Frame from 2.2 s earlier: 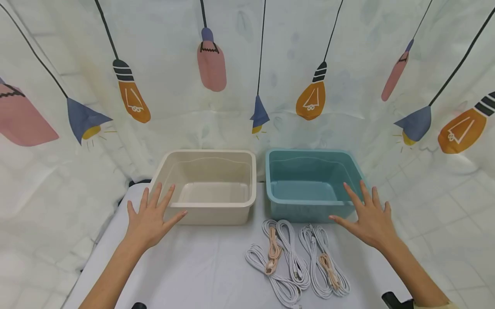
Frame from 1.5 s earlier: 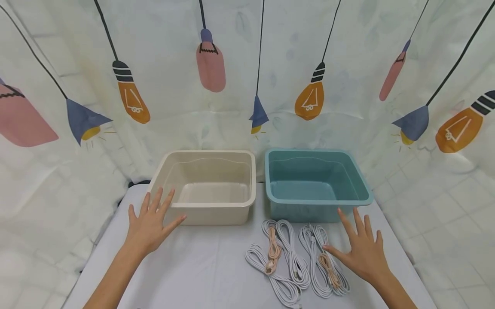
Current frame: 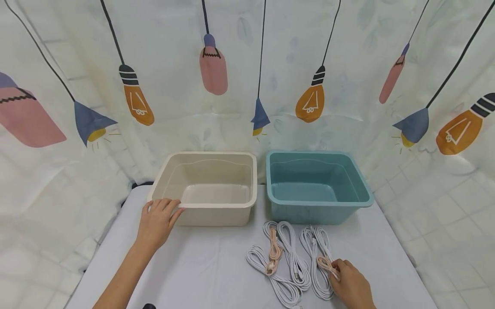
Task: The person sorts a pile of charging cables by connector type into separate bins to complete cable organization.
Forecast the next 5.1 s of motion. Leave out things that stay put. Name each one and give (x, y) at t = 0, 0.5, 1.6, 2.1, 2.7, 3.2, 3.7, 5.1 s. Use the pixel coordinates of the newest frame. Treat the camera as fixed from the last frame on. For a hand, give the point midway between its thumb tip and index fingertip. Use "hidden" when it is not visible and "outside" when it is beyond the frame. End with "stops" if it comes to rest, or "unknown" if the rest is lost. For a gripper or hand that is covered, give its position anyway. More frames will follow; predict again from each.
small coiled pink cable: (329, 269) (327, 253) (301, 210) (288, 196) (275, 181) (264, 170) (249, 161) (214, 201)
right hand: (325, 276) (323, 260) (298, 215) (284, 200) (270, 185) (258, 173) (245, 165) (230, 166)

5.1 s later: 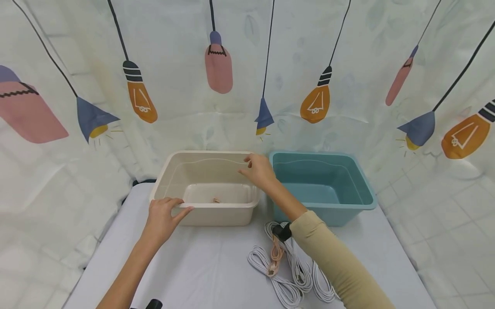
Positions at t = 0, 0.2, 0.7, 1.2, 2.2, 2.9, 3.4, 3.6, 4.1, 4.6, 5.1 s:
small coiled pink cable: (276, 246) (276, 246) (276, 246) (276, 246) (276, 246) (275, 244) (276, 243) (276, 242) (276, 235) (274, 229) (273, 221)
right hand: (233, 166) (237, 169) (247, 181) (255, 198) (266, 228) (267, 239) (266, 238) (266, 237) (266, 231) (264, 227) (261, 221)

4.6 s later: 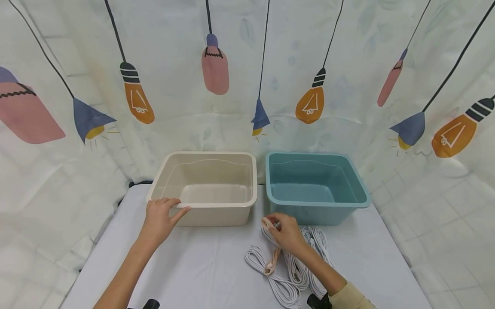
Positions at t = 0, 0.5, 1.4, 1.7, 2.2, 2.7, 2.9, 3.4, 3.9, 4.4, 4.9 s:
small coiled pink cable: (271, 227) (269, 219) (262, 198) (260, 189) (251, 174) (247, 165) (246, 163) (243, 159) (242, 158) (224, 199) (224, 199)
right hand: (260, 226) (258, 220) (249, 196) (246, 186) (239, 170) (234, 161) (233, 159) (230, 153) (229, 148) (232, 151) (236, 158)

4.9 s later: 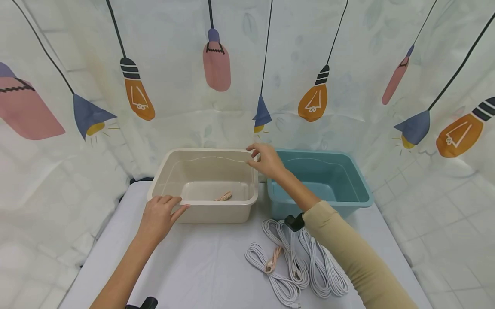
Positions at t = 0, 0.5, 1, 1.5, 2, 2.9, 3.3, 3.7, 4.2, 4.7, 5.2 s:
small coiled pink cable: (274, 260) (274, 260) (274, 260) (274, 260) (274, 260) (274, 260) (274, 261) (273, 261) (268, 261) (268, 256) (266, 248)
right hand: (238, 156) (241, 166) (247, 177) (252, 192) (257, 211) (262, 250) (265, 260) (264, 261) (260, 266) (257, 260) (258, 251)

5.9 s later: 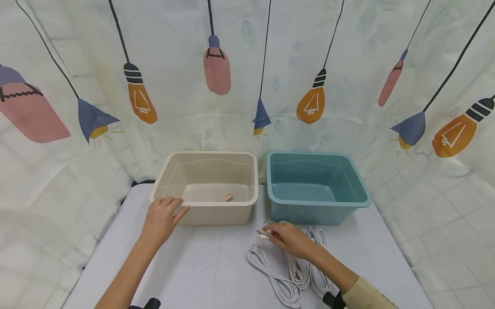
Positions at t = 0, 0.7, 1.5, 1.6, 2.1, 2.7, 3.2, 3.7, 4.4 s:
small coiled pink cable: (265, 234) (264, 218) (259, 193) (258, 189) (251, 173) (240, 156) (235, 148) (231, 143) (236, 195)
right hand: (258, 238) (258, 220) (252, 195) (250, 192) (243, 175) (232, 157) (226, 149) (221, 144) (228, 152)

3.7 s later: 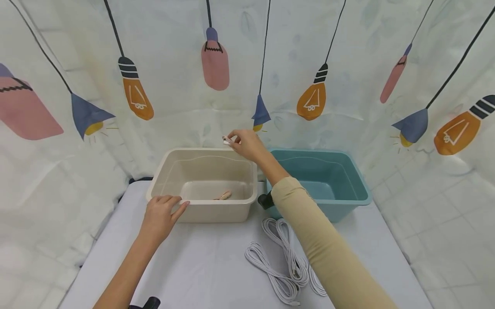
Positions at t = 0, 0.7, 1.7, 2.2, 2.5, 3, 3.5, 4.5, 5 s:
small coiled pink cable: (230, 141) (234, 193) stops
left hand: (175, 205) (175, 203) (187, 195) (198, 192) (205, 190) (217, 190) (233, 191) (267, 196) (277, 199)
right hand: (219, 141) (227, 150) (247, 166) (261, 177) (270, 185) (283, 197) (296, 214) (322, 237) (323, 246)

